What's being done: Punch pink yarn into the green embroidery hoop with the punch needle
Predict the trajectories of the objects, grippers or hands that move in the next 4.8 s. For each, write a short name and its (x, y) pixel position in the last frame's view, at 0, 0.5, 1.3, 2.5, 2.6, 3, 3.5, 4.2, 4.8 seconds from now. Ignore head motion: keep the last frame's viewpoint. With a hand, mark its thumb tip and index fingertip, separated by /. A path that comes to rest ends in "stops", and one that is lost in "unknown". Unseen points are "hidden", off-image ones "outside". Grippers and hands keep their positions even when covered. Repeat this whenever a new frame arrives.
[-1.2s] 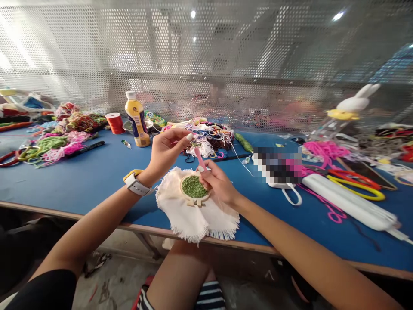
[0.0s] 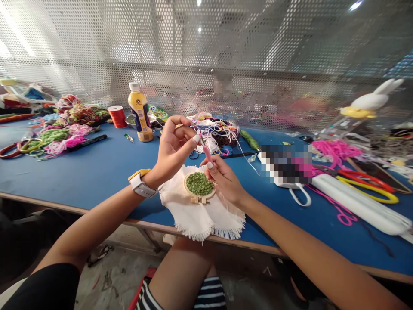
pink punch needle: (207, 155) (207, 156) (198, 164) (216, 179) (217, 179) (216, 179) (215, 179) stops
left hand: (200, 138)/(189, 126) (200, 138)/(189, 127) (206, 143)/(200, 138) (220, 160)/(225, 159) (221, 161)/(227, 160) (221, 164)/(229, 163) (221, 160)/(228, 161) (218, 158)/(224, 157) (215, 159)/(223, 159)
right hand: (208, 163)/(203, 167) (207, 164)/(203, 167) (199, 167)/(201, 173) (237, 155)/(239, 165) (240, 155)/(243, 167) (233, 156)/(237, 166) (231, 148)/(238, 150) (227, 153)/(236, 143) (232, 147)/(232, 146)

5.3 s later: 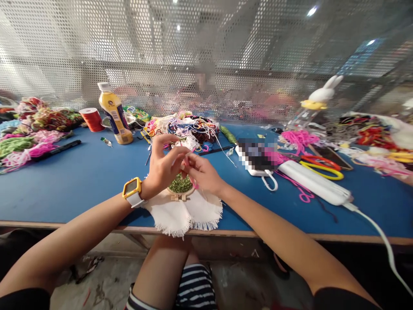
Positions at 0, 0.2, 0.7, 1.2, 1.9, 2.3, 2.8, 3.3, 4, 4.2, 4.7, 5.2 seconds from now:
pink punch needle: (189, 170) (190, 167) (191, 164) (190, 168) hidden hidden hidden (188, 167) (182, 165) (183, 162) (194, 139) (188, 141)
pink yarn strand: (195, 184) (195, 183) (192, 153) (190, 153) (191, 155) (192, 154) (194, 151) (190, 159) (173, 152) (197, 183) (184, 168) (163, 163)
left hand: (182, 152)/(188, 151) (182, 154)/(189, 154) (186, 156)/(186, 158) (188, 159)/(186, 163) (188, 159)/(185, 164) (188, 158)/(184, 163) (192, 156)/(183, 160) (188, 155)/(191, 159) (168, 131)/(167, 136) (161, 124)/(162, 131) (193, 158)/(195, 154) (173, 152)/(174, 152)
right hand: (179, 163)/(182, 165) (183, 159)/(186, 163) (195, 154)/(188, 168) (191, 160)/(188, 172) (190, 162)/(184, 170) (190, 163)/(184, 172) (192, 163)/(185, 170) (190, 163)/(185, 168) (182, 160)/(180, 170) (182, 157)/(180, 166) (194, 124)/(194, 126) (197, 133)/(204, 130)

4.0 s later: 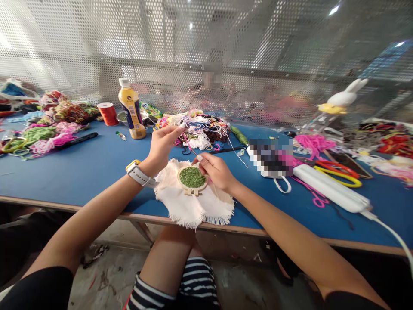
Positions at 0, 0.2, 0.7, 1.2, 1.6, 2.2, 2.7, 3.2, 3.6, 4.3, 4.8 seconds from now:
pink punch needle: (197, 161) (199, 159) (210, 136) (203, 139) (204, 140) (206, 138) (206, 139) (271, 108) (264, 140) (212, 158) (216, 151)
pink yarn strand: (189, 148) (211, 180) (199, 165) (176, 158) (174, 160) (171, 158) (171, 158) (229, 143) (280, 177) (224, 156) (227, 149)
left hand: (186, 127)/(185, 132) (180, 120)/(180, 127) (209, 155)/(210, 151) (187, 149)/(187, 149) (179, 150)/(179, 153) (171, 148)/(178, 151) (177, 149)/(181, 144) (186, 143)/(191, 139) (179, 202)/(192, 162) (188, 192)/(194, 157) (213, 146)/(225, 136)
right hand: (198, 156)/(194, 166) (199, 153)/(195, 162) (212, 121)/(212, 124) (213, 131)/(220, 129) (214, 132)/(221, 127) (216, 131)/(225, 129) (216, 131)/(225, 129) (289, 101)/(292, 85) (238, 136)/(237, 135) (196, 160)/(200, 165) (199, 153)/(202, 161)

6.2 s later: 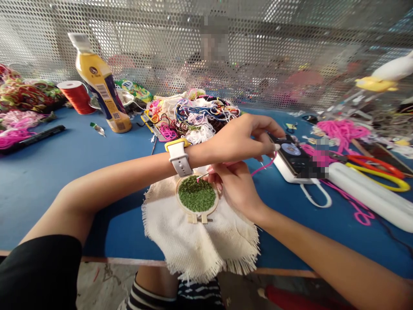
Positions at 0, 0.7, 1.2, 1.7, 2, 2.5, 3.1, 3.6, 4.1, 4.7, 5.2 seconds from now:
pink punch needle: (224, 164) (237, 167) (230, 182) (225, 196) (223, 209) (212, 226) (223, 225) (239, 213) (240, 211) (240, 212) (219, 224)
embroidery hoop with white cloth and green stitching: (197, 195) (197, 195) (197, 194) (193, 197) (192, 201) (197, 203) (198, 204) stops
pink yarn strand: (266, 165) (263, 171) (261, 176) (253, 192) (253, 208) (247, 224) (249, 224) (250, 208) (263, 207) (261, 208) (253, 223)
left hand: (268, 149)/(285, 140) (202, 193)/(207, 160) (190, 213)/(201, 164) (188, 215)/(197, 179) (184, 217)/(188, 190) (190, 226)/(185, 196) (187, 188)/(179, 191) (186, 189)/(179, 195) (186, 190)/(182, 194) stops
right hand: (210, 158)/(210, 175) (204, 168)/(210, 177) (200, 180)/(204, 189) (191, 193)/(188, 194) (192, 201)/(184, 200) (188, 207)/(191, 209) (196, 204)/(186, 199) (207, 201)/(200, 202) (217, 203)/(206, 201) (215, 206)/(205, 206) (204, 205)/(195, 208)

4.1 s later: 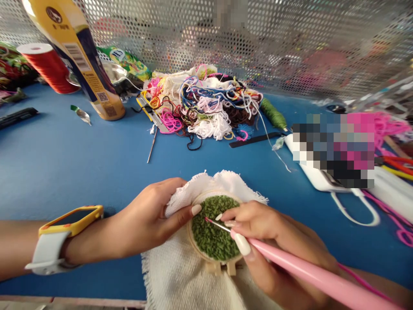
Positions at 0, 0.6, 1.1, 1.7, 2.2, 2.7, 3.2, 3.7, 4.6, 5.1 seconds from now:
pink punch needle: (300, 269) (300, 270) (261, 281) (286, 282) (262, 254) (277, 283) (290, 287) (270, 285) (297, 288) (247, 282)
pink yarn strand: (358, 279) (353, 279) (335, 303) (361, 298) (346, 306) outside outside (359, 300) hidden hidden
right hand: (249, 236)/(236, 238) (246, 240)/(234, 246) (229, 237)/(217, 244) (225, 235)/(216, 245) (210, 229)/(204, 232) (224, 233)/(216, 239) (245, 241)/(243, 261) (228, 243)/(220, 250) (241, 241)/(246, 271) (217, 250)/(216, 253)

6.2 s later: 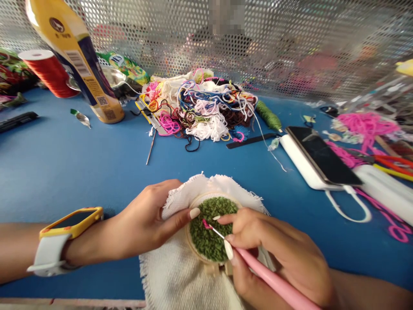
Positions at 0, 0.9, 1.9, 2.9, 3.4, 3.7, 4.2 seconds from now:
pink punch needle: (272, 279) (291, 274) (287, 277) (298, 272) (259, 278) (286, 288) (289, 282)
right hand: (237, 249)/(236, 259) (235, 232)/(241, 253) (237, 238)/(243, 262) (232, 232)/(240, 257) (215, 249)/(215, 254) (216, 243)/(209, 252) (222, 236)/(226, 246)

